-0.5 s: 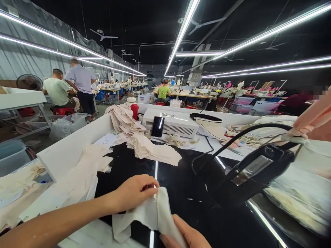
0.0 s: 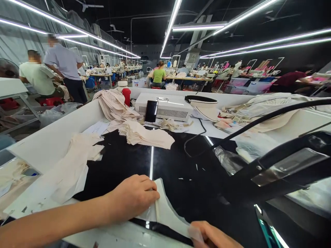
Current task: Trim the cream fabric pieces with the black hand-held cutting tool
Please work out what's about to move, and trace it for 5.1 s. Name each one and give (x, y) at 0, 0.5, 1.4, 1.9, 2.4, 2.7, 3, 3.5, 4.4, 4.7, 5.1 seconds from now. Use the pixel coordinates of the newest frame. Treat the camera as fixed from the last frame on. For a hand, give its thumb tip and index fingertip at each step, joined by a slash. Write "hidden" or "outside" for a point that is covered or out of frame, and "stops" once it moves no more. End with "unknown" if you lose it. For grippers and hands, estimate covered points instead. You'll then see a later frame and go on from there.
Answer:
cream fabric piece: (159, 208) (165, 221) (166, 236) (166, 238) (164, 238) (113, 209) stops
black hand-held cutting tool: (282, 172) (282, 172) (212, 146) (212, 145) (212, 147) (211, 146) (210, 145) stops
left hand: (154, 197)/(157, 199) (159, 207)/(164, 210) (160, 209)/(162, 220) (161, 210)/(160, 218) (158, 209)/(163, 211) (160, 211)/(166, 206) (160, 208)/(165, 204) (160, 206)/(165, 205) (160, 206)/(165, 204) (161, 206)/(165, 203) (161, 209)/(165, 204)

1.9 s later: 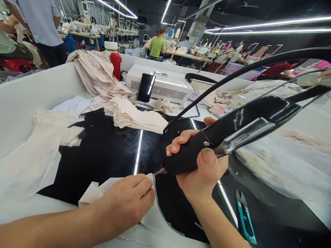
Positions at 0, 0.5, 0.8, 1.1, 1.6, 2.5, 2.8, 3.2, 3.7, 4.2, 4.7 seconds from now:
cream fabric piece: (150, 218) (149, 220) (96, 196) stops
black hand-held cutting tool: (232, 136) (231, 138) (230, 137) (230, 136) (230, 137) (230, 138) (229, 137) (227, 137) (223, 139) (221, 138) (234, 137)
left hand: (148, 193)/(146, 199) (145, 193)/(150, 194) (147, 196)/(153, 190) (147, 194)/(153, 188) stops
right hand: (201, 143)/(202, 128) (193, 149)/(197, 134) (192, 148)/(195, 133) (192, 150)/(199, 128) (191, 148)/(196, 133) (189, 149)/(198, 129) (188, 146)/(197, 128) (184, 146)/(195, 128) (183, 153)/(191, 129) (182, 151)/(189, 130) (190, 147)/(198, 129)

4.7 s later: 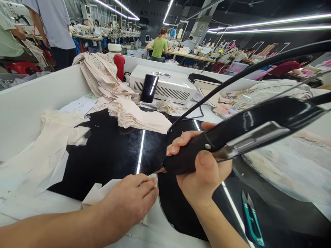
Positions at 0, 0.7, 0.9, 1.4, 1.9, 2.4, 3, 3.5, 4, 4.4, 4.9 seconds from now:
cream fabric piece: (100, 193) (149, 203) (143, 185) (123, 172) (123, 172) (124, 171) (124, 169) (123, 176) (123, 176) (121, 174) (123, 172)
black hand-held cutting tool: (241, 136) (280, 158) (289, 172) (291, 177) (291, 176) (289, 182) (290, 186) (279, 178) (278, 179) (275, 177) (277, 181)
left hand: (152, 190)/(155, 188) (144, 183)/(149, 180) (141, 172)/(144, 166) (162, 206)/(163, 194) (162, 204)/(162, 194) (160, 203)/(162, 194) (156, 201)/(157, 196) (159, 210)/(159, 204) (159, 208)/(159, 202) (154, 206)/(153, 202) (158, 204)/(158, 200)
right hand: (196, 147)/(204, 129) (235, 170)/(234, 141) (242, 177)/(240, 145) (239, 185)/(241, 152) (238, 183)/(240, 154) (246, 188)/(243, 157) (244, 193)/(243, 161) (226, 187)/(229, 155) (225, 181)/(234, 155) (223, 178)/(233, 154) (224, 189)/(229, 157)

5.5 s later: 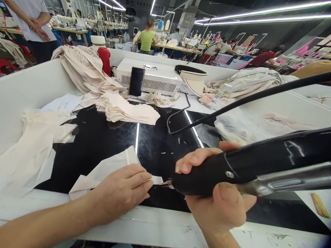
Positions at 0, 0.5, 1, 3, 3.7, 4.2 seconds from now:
cream fabric piece: (114, 165) (115, 166) (114, 167) (132, 182) (124, 189) (121, 190)
black hand-held cutting tool: (259, 165) (273, 167) (283, 167) (218, 132) (206, 129) (198, 127)
left hand: (151, 192)/(152, 184) (155, 192)/(156, 186) (153, 194)/(159, 183) (148, 172)/(152, 154) (139, 184)/(145, 166) (136, 183)/(140, 166)
right hand: (215, 177)/(222, 146) (223, 176)/(227, 146) (224, 175)/(230, 146) (186, 133)/(197, 122) (178, 135)/(184, 131) (170, 135)/(179, 132)

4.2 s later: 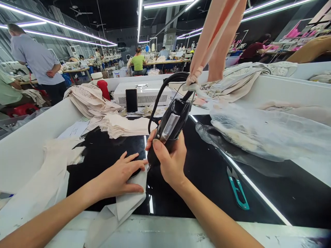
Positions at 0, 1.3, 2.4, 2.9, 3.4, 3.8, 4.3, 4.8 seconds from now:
cream fabric piece: (128, 200) (127, 202) (127, 200) (150, 168) (137, 182) (133, 188) stops
black hand-held cutting tool: (170, 129) (171, 135) (173, 143) (175, 142) (177, 140) (179, 138) (191, 150) (162, 124)
left hand: (142, 191)/(143, 175) (141, 192)/(147, 173) (143, 191)/(151, 169) (154, 187)/(142, 186) (132, 187)/(135, 189) (128, 172)/(136, 172) (128, 175)/(134, 173) (127, 177)/(135, 173)
right hand: (151, 138)/(159, 135) (149, 145)/(158, 139) (154, 157)/(159, 145) unknown

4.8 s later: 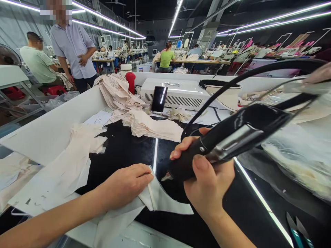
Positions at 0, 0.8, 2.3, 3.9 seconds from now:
black hand-held cutting tool: (228, 141) (204, 134) (212, 139) (216, 146)
left hand: (144, 181)/(153, 179) (145, 181)/(154, 180) (142, 181)/(154, 179) (147, 187)/(156, 191)
right hand: (192, 150)/(200, 136) (171, 142)/(183, 133) (179, 147)/(189, 140) (180, 153)/(189, 149)

